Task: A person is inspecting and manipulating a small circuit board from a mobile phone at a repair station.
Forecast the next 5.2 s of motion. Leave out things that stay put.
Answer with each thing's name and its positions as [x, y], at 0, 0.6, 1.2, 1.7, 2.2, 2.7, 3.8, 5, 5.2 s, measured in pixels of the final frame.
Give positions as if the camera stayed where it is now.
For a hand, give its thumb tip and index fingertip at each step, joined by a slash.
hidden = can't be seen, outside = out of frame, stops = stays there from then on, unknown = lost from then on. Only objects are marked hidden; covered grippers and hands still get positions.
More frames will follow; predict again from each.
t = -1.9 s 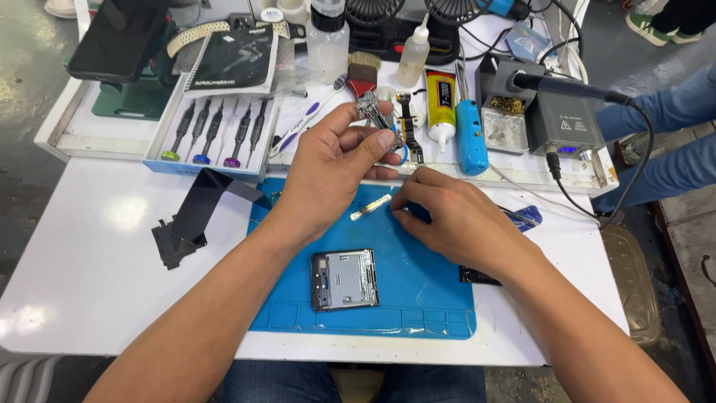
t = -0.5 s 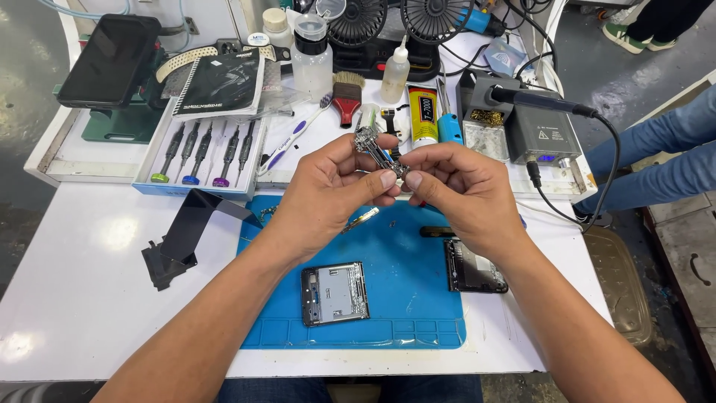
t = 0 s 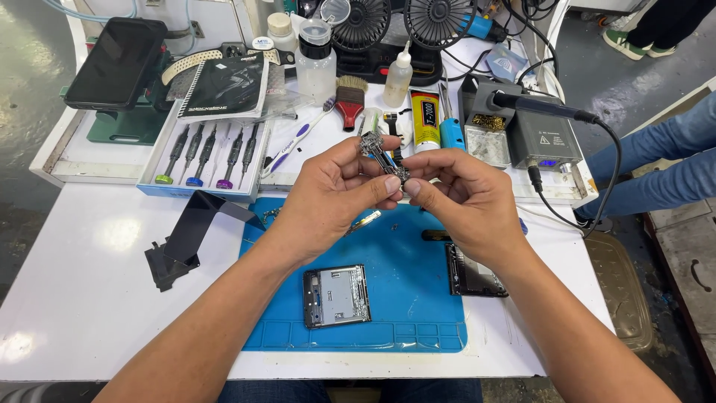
small metallic phone circuit board: [384, 160] [383, 159] [384, 160] [383, 159] [385, 160] [387, 159] [382, 158] [403, 173] [405, 176]
left hand: [397, 183]/[399, 143] [395, 182]/[397, 143] [396, 182]/[398, 143] [394, 184]/[392, 150] [395, 186]/[392, 155] [400, 186]/[396, 155] [385, 165]/[380, 137] [405, 180]/[408, 165] [404, 184]/[409, 170]
right hand: [412, 184]/[410, 162] [416, 184]/[413, 165] [415, 186]/[413, 168] [406, 188]/[406, 168] [407, 186]/[407, 169] [412, 183]/[414, 170] [395, 244]/[382, 239] [408, 183]/[411, 170] [412, 188]/[416, 175]

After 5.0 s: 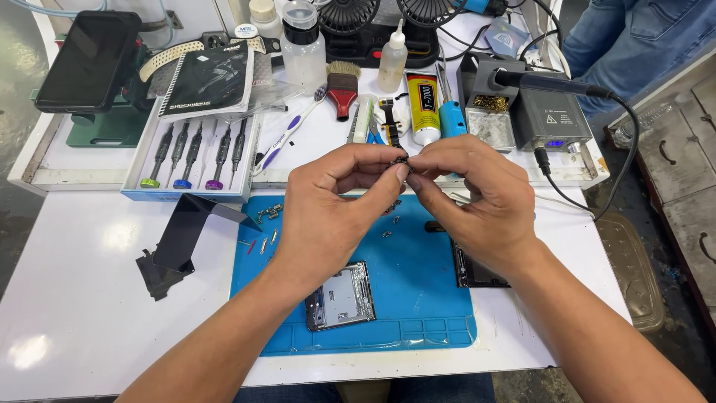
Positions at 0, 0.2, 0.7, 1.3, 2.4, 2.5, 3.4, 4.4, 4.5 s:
small metallic phone circuit board: [401, 163] [403, 167] [409, 174] [411, 174] [414, 175] [414, 174] [416, 174] [401, 177] [401, 177]
left hand: [403, 171]/[405, 155] [402, 176]/[406, 161] [407, 183]/[412, 172] [409, 187]/[414, 169] [408, 185]/[418, 165] [410, 184]/[415, 164] [413, 186]/[418, 167] [406, 180]/[420, 165] [405, 180]/[420, 163]
right hand: [407, 174]/[409, 160] [411, 179]/[415, 166] [418, 186]/[427, 178] [419, 188]/[431, 185] [425, 186]/[430, 172] [431, 184]/[431, 172] [430, 178]/[428, 176] [422, 174]/[423, 182] [421, 173]/[421, 183]

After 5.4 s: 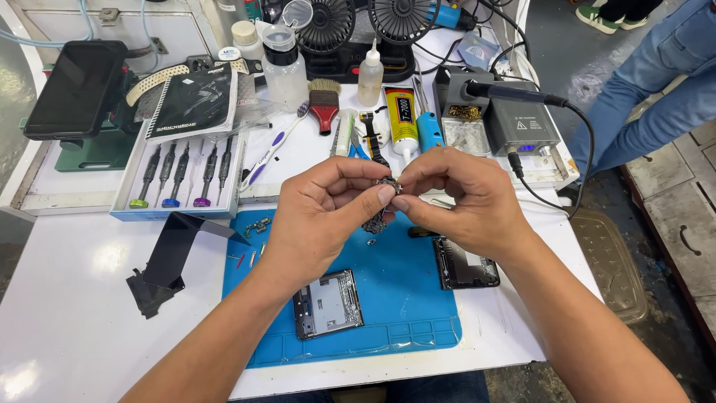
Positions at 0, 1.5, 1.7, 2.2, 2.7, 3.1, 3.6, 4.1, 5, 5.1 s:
small metallic phone circuit board: [381, 205] [395, 190] [395, 190] [388, 188] [379, 195] [380, 193] [378, 194] [356, 169] [351, 156] [351, 155]
left hand: [385, 193]/[389, 175] [392, 200]/[392, 182] [392, 200]/[391, 182] [387, 194]/[386, 175] [383, 187]/[380, 166] [382, 187]/[381, 163] [378, 184]/[377, 162] [353, 165]/[350, 143] [349, 162]/[342, 130] [348, 161]/[341, 131]
right hand: [397, 204]/[404, 182] [410, 203]/[411, 183] [407, 203]/[410, 183] [402, 197]/[408, 182] [399, 186]/[398, 181] [397, 183]/[396, 175] [401, 169]/[391, 168] [388, 226]/[383, 223] [389, 233]/[390, 227] [390, 214]/[387, 210]

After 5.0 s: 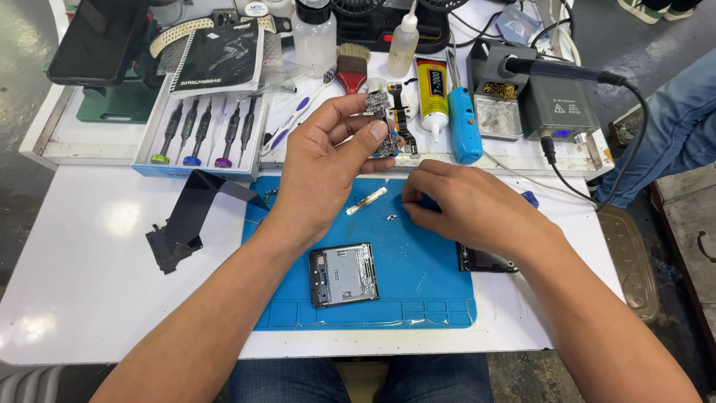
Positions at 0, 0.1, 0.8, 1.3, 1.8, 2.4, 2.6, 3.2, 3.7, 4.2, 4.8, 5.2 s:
small metallic phone circuit board: [383, 125] [382, 123] [404, 135] [408, 140] [409, 143] [411, 142] [411, 144] [408, 142] [385, 126] [384, 124] [400, 124] [400, 127]
tiny silver metal bracket: [392, 217] [392, 217] [392, 217] [392, 217] [392, 217] [392, 217] [392, 217] [392, 217] [392, 217] [407, 188] [429, 146] [431, 145]
left hand: [381, 130]/[374, 98] [380, 129]/[373, 97] [400, 143]/[397, 113] [405, 147]/[401, 121] [405, 148]/[400, 123] [408, 148]/[402, 120] [408, 151]/[403, 123] [404, 149]/[400, 119] [384, 130]/[380, 106] [383, 128]/[379, 106] [405, 149]/[384, 110] [411, 150]/[393, 124]
right hand: [411, 210]/[413, 204] [415, 190]/[412, 186] [441, 141]/[432, 136] [442, 144]/[432, 136] [437, 150]/[438, 124] [435, 152]/[436, 127] [438, 150]/[437, 122] [433, 155]/[428, 131] [415, 209]/[400, 199] [394, 219]/[390, 219] [435, 154]/[431, 135] [438, 154]/[438, 141]

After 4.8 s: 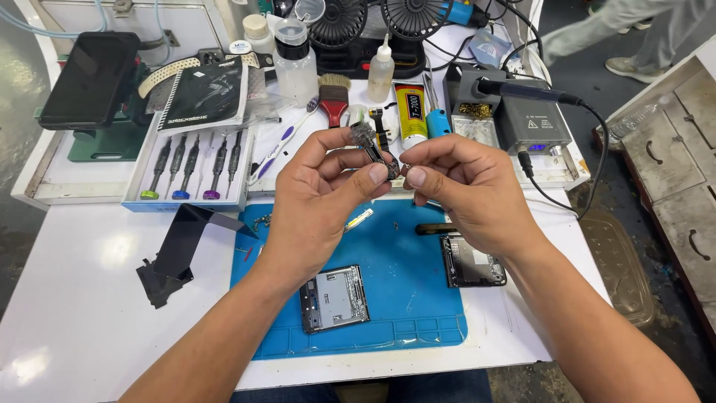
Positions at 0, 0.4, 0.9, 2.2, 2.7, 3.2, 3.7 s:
small metallic phone circuit board: [375, 151] [375, 154] [374, 159] [376, 162] [376, 163] [373, 163] [378, 166]
left hand: [380, 175]/[360, 139] [385, 176]/[367, 152] [389, 179]/[369, 154] [395, 184]/[369, 157] [393, 184]/[365, 158] [389, 182]/[365, 159] [393, 185]/[370, 165]
right hand: [411, 177]/[407, 159] [414, 177]/[414, 164] [412, 181]/[411, 170] [411, 182]/[416, 171] [409, 187]/[415, 177] [404, 181]/[408, 178] [404, 188]/[407, 186]

